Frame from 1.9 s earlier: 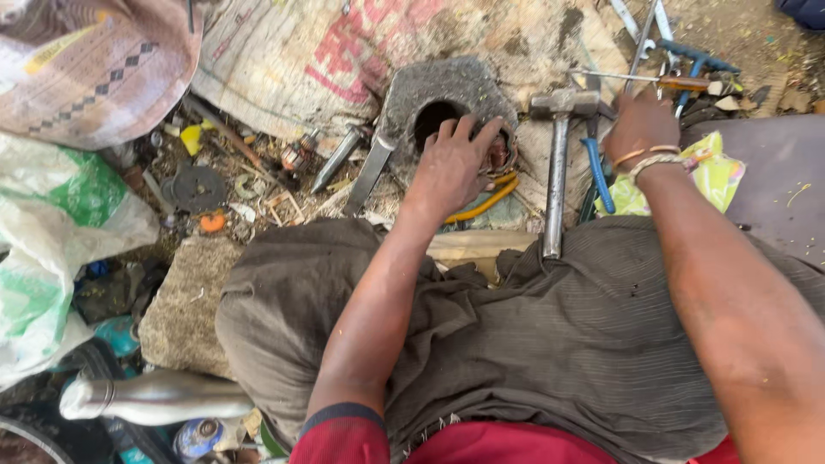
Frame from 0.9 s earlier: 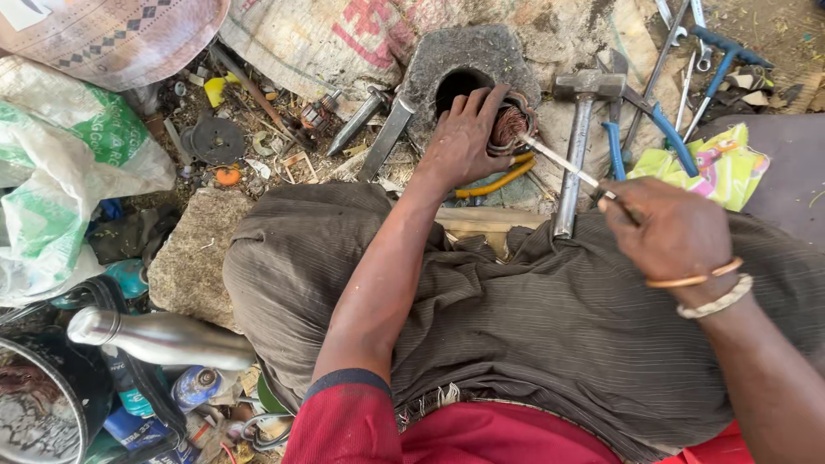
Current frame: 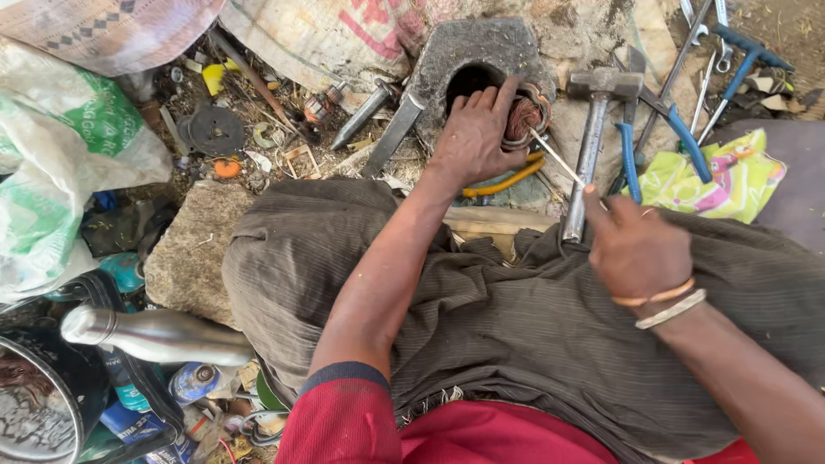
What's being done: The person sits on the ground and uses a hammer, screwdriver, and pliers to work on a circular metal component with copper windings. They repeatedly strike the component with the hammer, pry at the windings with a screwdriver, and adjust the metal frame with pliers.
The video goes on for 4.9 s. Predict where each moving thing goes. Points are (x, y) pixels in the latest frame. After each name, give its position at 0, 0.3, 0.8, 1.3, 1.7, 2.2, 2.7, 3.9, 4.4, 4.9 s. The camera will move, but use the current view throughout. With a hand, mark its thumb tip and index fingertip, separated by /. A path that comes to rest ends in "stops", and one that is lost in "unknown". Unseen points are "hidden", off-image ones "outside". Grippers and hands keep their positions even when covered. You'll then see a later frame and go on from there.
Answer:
round metal stator with copper windings: (523, 117) (519, 111) (516, 123) (519, 99) (509, 71) (460, 87) (443, 81) (409, 61) (379, 50) (384, 44)
long screwdriver with amber handle: (574, 177) (571, 167) (569, 170) (595, 147) (614, 174) (549, 181) (508, 161) (505, 131) (431, 138) (472, 127)
left hand: (522, 156)/(508, 74) (514, 143)/(500, 71) (524, 147)/(492, 81) (540, 132)/(499, 43) (473, 99)/(522, 26) (405, 64)/(456, 32) (393, 54)/(411, 34) (348, 35)/(383, 8) (317, 34)/(332, 18) (311, 23)/(341, 1)
right hand: (600, 236)/(588, 196) (591, 218)/(583, 183) (603, 224)/(584, 181) (625, 181)/(621, 156) (654, 239)/(652, 201) (583, 248)/(586, 209) (522, 221)/(525, 186) (517, 178)/(504, 143) (414, 178)/(417, 139) (474, 184)/(463, 143)

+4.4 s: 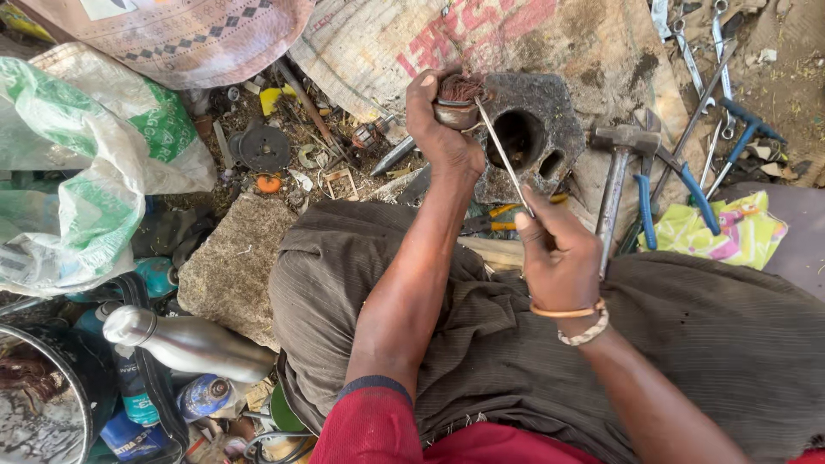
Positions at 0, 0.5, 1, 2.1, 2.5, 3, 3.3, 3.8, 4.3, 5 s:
round metal stator with copper windings: (458, 99) (470, 97) (507, 120) (489, 110) (484, 100) (447, 77) (463, 74) (513, 81) (503, 84) (509, 70)
long screwdriver with amber handle: (514, 179) (566, 173) (547, 164) (576, 196) (530, 192) (598, 171) (602, 184) (541, 213) stops
blue-handled metal snips: (656, 162) (656, 162) (656, 162) (656, 162) (656, 162) (656, 162) (656, 162) (656, 162) (745, 129) (535, 210)
left hand: (425, 84)/(435, 71) (440, 78)/(464, 62) (506, 95)/(515, 83) (503, 95)/(516, 76) (460, 77)/(471, 62) (414, 56)/(437, 41) (425, 50)/(458, 38) (469, 43)/(518, 43) (461, 47)/(514, 47) (483, 44)/(509, 27)
right hand: (519, 213)/(526, 181) (590, 223)/(581, 188) (547, 194)/(542, 162) (578, 234)/(578, 201) (525, 234)/(538, 202) (618, 214)/(624, 181) (596, 235)/(600, 190) (667, 179)/(700, 157) (742, 192)/(734, 163) (546, 262)/(520, 212)

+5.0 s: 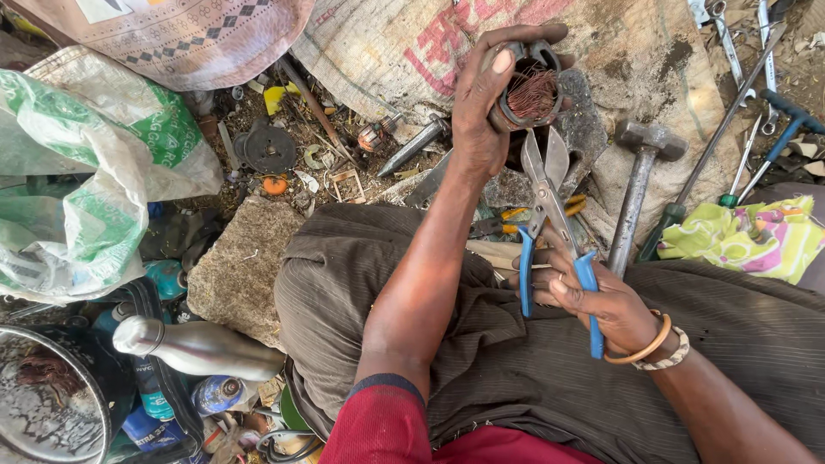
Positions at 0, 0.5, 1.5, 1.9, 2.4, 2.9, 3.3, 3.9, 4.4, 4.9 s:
round metal stator with copper windings: (528, 90) (529, 91) (563, 108) (559, 106) (558, 109) (562, 115) (574, 109) (571, 137) (638, 224) (609, 236)
blue-handled metal snips: (552, 217) (557, 208) (567, 218) (569, 215) (568, 215) (569, 221) (584, 213) (607, 235) (638, 289) (615, 294)
left hand: (500, 63)/(529, 43) (517, 73)/(537, 50) (536, 95)/(564, 72) (551, 103)/(569, 73) (546, 100)/(566, 67) (563, 112)/(581, 77) (571, 102)/(569, 67) (566, 137)/(558, 99) (645, 228)/(639, 188) (604, 229)/(598, 194)
right hand: (562, 291)/(537, 229) (567, 276)/(550, 224) (548, 260)/(546, 275) (568, 263)/(546, 255) (570, 257)/(541, 259) (569, 267)/(549, 269) (575, 254)/(571, 260) (620, 303)/(592, 266) (657, 342)/(626, 329) (611, 345)/(608, 350)

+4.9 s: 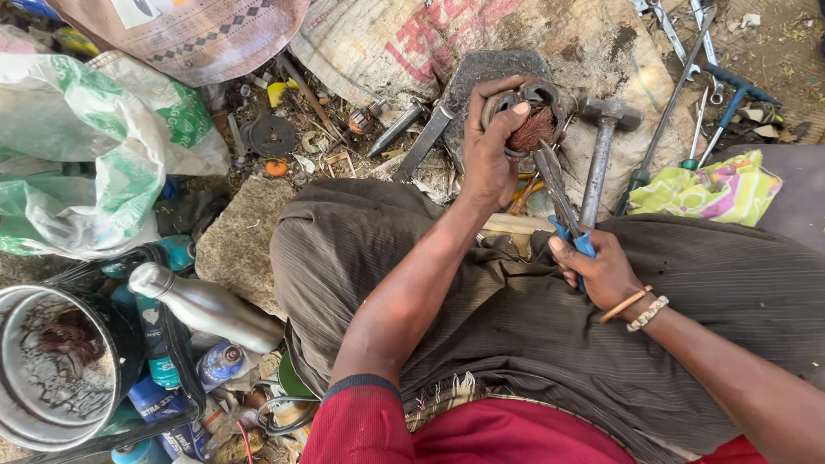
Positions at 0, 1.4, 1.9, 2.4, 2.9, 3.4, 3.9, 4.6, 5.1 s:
round metal stator with copper windings: (527, 120) (523, 113) (510, 98) (514, 108) (490, 97) (500, 90) (504, 97) (493, 84) (499, 81)
blue-handled metal snips: (563, 210) (555, 200) (553, 194) (553, 206) (565, 189) (538, 186) (547, 184) stops
left hand: (520, 111)/(515, 85) (503, 100)/(512, 76) (501, 91)/(504, 61) (512, 106)/(518, 72) (472, 78)/(474, 60) (486, 79)/(494, 54) (497, 95)/(498, 66) (474, 69)/(484, 44) (494, 72)/(500, 50)
right hand: (554, 242)/(557, 254) (547, 227)/(553, 245) (547, 225)/(539, 233) (548, 239)/(537, 250) (548, 221)/(553, 217) (559, 218)/(515, 225) (535, 224)/(549, 222) (554, 229)/(534, 228) (554, 225)/(533, 228)

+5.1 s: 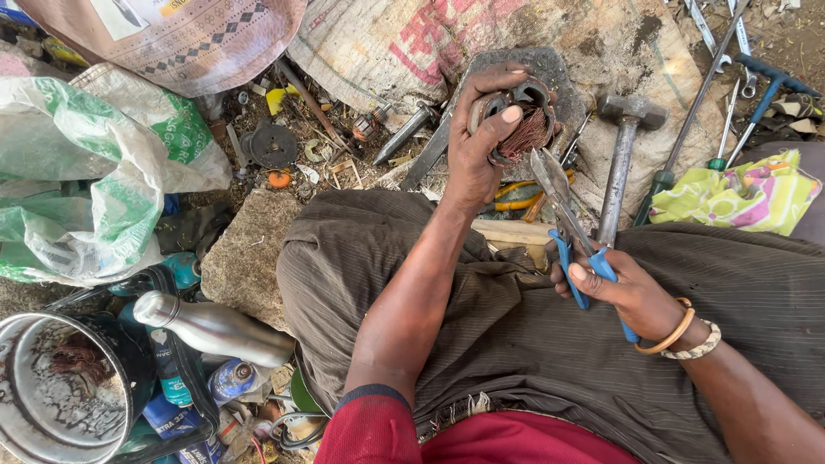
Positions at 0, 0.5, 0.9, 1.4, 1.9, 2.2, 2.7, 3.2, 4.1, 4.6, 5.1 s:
round metal stator with copper windings: (518, 122) (523, 123) (533, 129) (523, 128) (531, 132) (527, 132) (523, 135) (531, 135) (511, 132) (510, 127) (518, 124)
blue-handled metal snips: (570, 226) (573, 220) (579, 226) (563, 231) (573, 229) (568, 229) (563, 230) (571, 230) (554, 238) (562, 225) (567, 224)
left hand: (513, 114)/(519, 86) (522, 124)/(529, 92) (534, 133)/(538, 102) (516, 122)/(521, 90) (535, 140)/(542, 106) (526, 139)/(534, 104) (515, 132)/(521, 93) (527, 145)/(536, 103) (499, 132)/(505, 96) (506, 127)/(510, 91) (516, 135)/(519, 101)
right hand: (578, 271)/(553, 267) (579, 266)/(556, 262) (574, 265)/(564, 267) (566, 274)/(552, 264) (573, 265)/(561, 265) (561, 270)/(558, 267) (559, 268)/(545, 254) (573, 264)/(560, 264) (557, 303)/(553, 242) (566, 273)/(555, 239) (570, 270)/(555, 253)

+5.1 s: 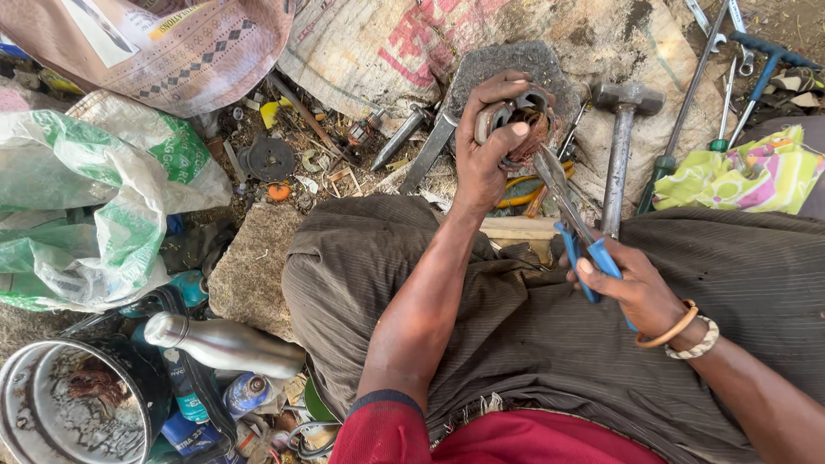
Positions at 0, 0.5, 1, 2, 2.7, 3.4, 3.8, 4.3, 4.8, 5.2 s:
blue-handled metal snips: (574, 219) (577, 213) (570, 221) (563, 215) (567, 214) (566, 211) (565, 216) (575, 221) (550, 206) (552, 207)
left hand: (517, 136)/(518, 101) (523, 136)/(520, 96) (510, 135)/(520, 110) (497, 107)/(506, 87) (498, 108)/(505, 84) (522, 129)/(524, 102) (510, 128)/(515, 98) (525, 124)/(533, 100) (495, 107)/(502, 82) (504, 110)/(509, 85)
right hand: (580, 265)/(563, 249) (575, 253)/(586, 213) (560, 257)/(574, 223) (566, 259)/(551, 239) (570, 258)/(555, 246) (558, 254)/(563, 237) (556, 257)/(564, 230) (581, 271)/(570, 235) (542, 247)/(546, 255) (553, 246)/(545, 250)

